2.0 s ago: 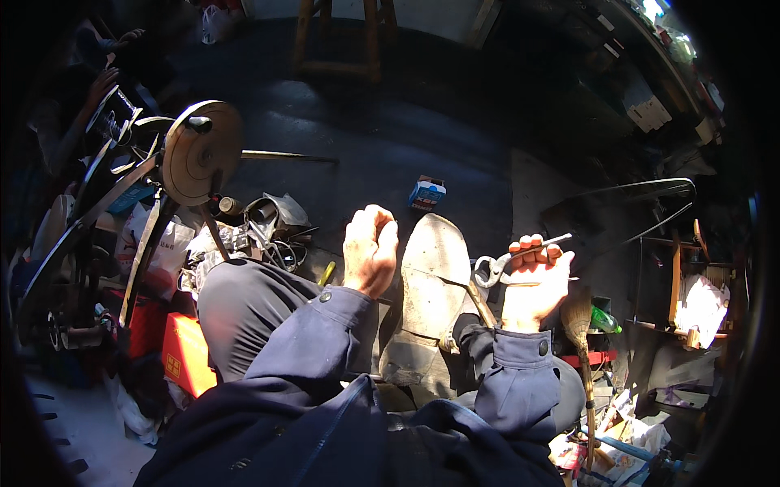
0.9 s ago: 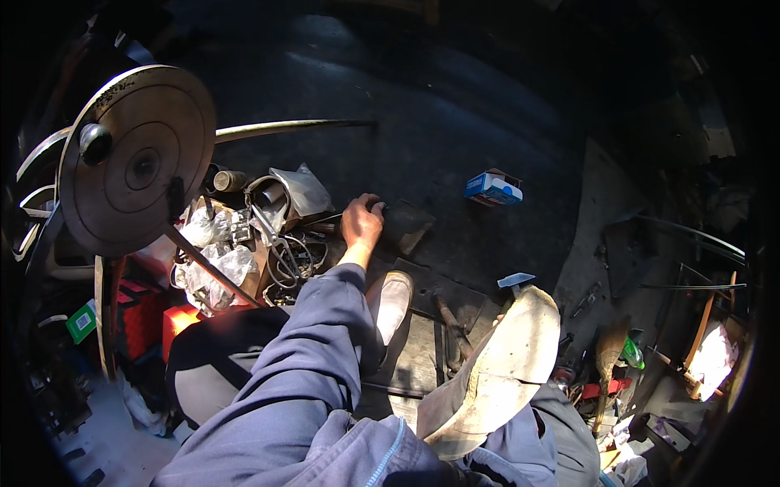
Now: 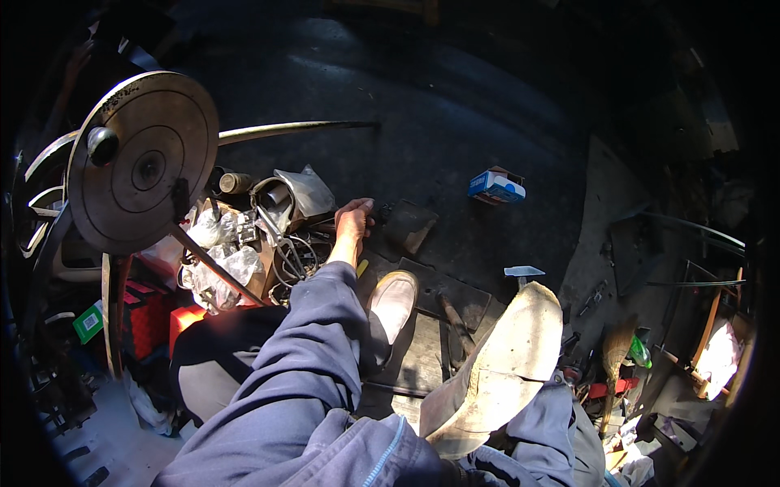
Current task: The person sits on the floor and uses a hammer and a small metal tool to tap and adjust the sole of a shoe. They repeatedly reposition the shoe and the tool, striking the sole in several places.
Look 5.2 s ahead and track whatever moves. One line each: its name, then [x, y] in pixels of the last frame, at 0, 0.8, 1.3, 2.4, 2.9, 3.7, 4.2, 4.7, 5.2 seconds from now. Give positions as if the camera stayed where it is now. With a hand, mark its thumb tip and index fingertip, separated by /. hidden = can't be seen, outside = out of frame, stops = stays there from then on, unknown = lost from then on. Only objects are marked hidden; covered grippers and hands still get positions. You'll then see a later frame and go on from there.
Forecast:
wooden-handled hammer: [523, 281] [520, 285] [518, 289] [517, 286] [517, 287] [517, 287] [516, 291] [524, 283] [569, 277]
left hand: [371, 201]/[373, 199] [369, 205]/[370, 200] [378, 198]/[376, 195] [358, 202]/[361, 201] [377, 207]/[375, 207] [350, 198]/[354, 194] [364, 170]/[362, 165] [364, 174]/[363, 171] [365, 172]/[360, 171]
right hand: [510, 323]/[504, 326] [509, 320]/[504, 323] [508, 321]/[503, 324] [506, 316]/[503, 318] [508, 315]/[506, 317] [510, 315]/[509, 316] [516, 314]/[516, 315] [522, 304]/[522, 305] [553, 294]/[553, 293]

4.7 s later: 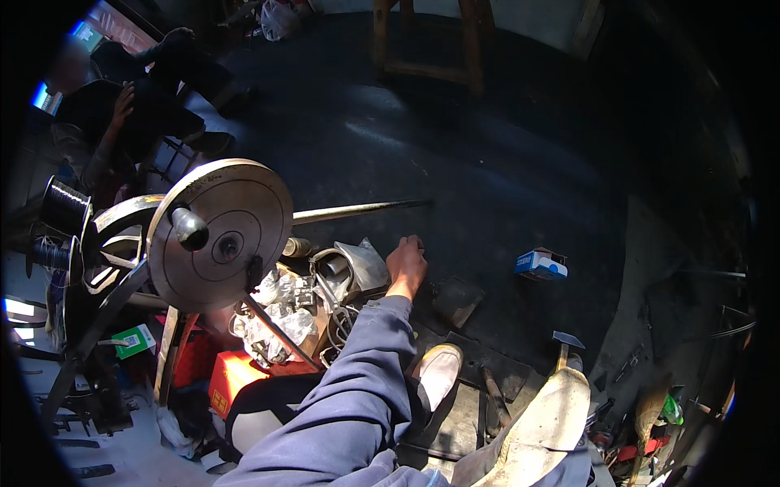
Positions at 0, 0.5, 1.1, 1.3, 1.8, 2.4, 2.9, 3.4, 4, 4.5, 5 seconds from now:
shoe with pale worn sole: [540, 436] [540, 436] [540, 436] [540, 436] [540, 436] [540, 436] [516, 453] [513, 453] [515, 465] [521, 464] [506, 449]
wooden-handled hammer: [563, 354] [605, 348] [625, 396] [607, 402] [588, 389] [584, 393] [576, 393] [578, 394] [579, 392] [576, 390] [579, 396]
left hand: [418, 248]/[417, 245] [419, 247]/[414, 246] [432, 245]/[433, 242] [452, 238]/[452, 227] [444, 410]/[452, 404] [502, 409]/[509, 408] [530, 415]/[544, 408] [526, 415]/[538, 406] [531, 427]/[544, 417] [538, 424]/[547, 417] [526, 408]/[538, 400]
right hand: [560, 374]/[560, 375] [588, 365]/[589, 364] [597, 420]/[604, 408] [578, 422]/[586, 410] [555, 405]/[564, 396] [549, 415]/[560, 398] [548, 412]/[553, 394] [546, 415]/[556, 396] [546, 411]/[556, 401] [545, 409]/[553, 400] [552, 407]/[555, 398]

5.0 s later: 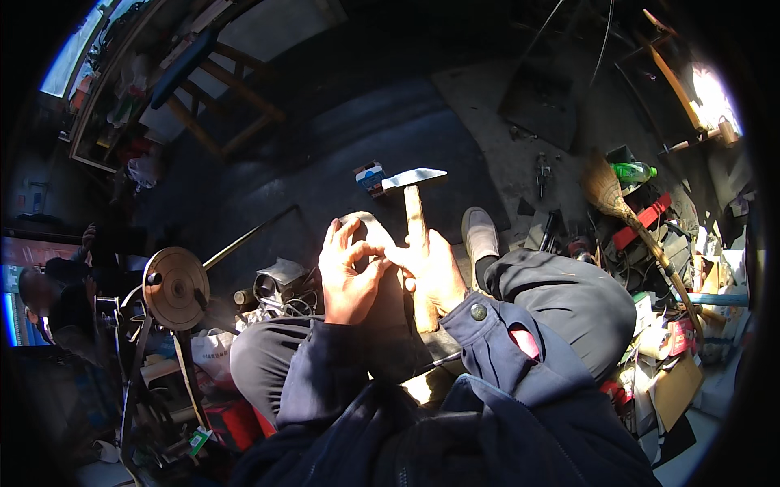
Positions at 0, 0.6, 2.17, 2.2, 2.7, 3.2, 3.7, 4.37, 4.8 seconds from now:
shoe with pale worn sole: [384, 298] [391, 298] [394, 303] [395, 305] [388, 299] [373, 286] stops
wooden-handled hammer: [417, 226] [457, 236] [445, 268] [444, 267] [435, 239] [397, 220] [410, 220] [412, 247] [425, 215]
left hand: [384, 264]/[382, 252] [388, 260]/[388, 250] [393, 264]/[392, 255] [393, 263]/[392, 255] [384, 254]/[364, 221] [363, 247]/[334, 226] [377, 247]/[342, 214] [381, 245]/[333, 212] [385, 247]/[342, 213]
right hand: [387, 248]/[405, 243] [455, 279]/[460, 241] [466, 313]/[458, 279] [466, 315]/[458, 282] [419, 270]/[430, 257] [379, 253]/[392, 231] [395, 251]/[411, 232] [443, 287]/[419, 229] [413, 242]/[420, 224]

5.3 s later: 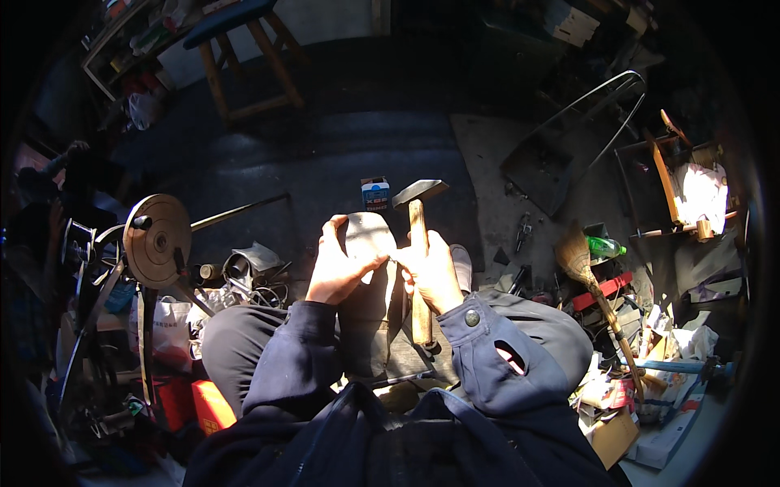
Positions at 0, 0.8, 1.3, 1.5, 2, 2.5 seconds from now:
wooden-handled hammer: [418, 237] [438, 268] stops
right hand: [394, 251]/[408, 238] [447, 299]/[446, 250] [444, 297]/[436, 243] stops

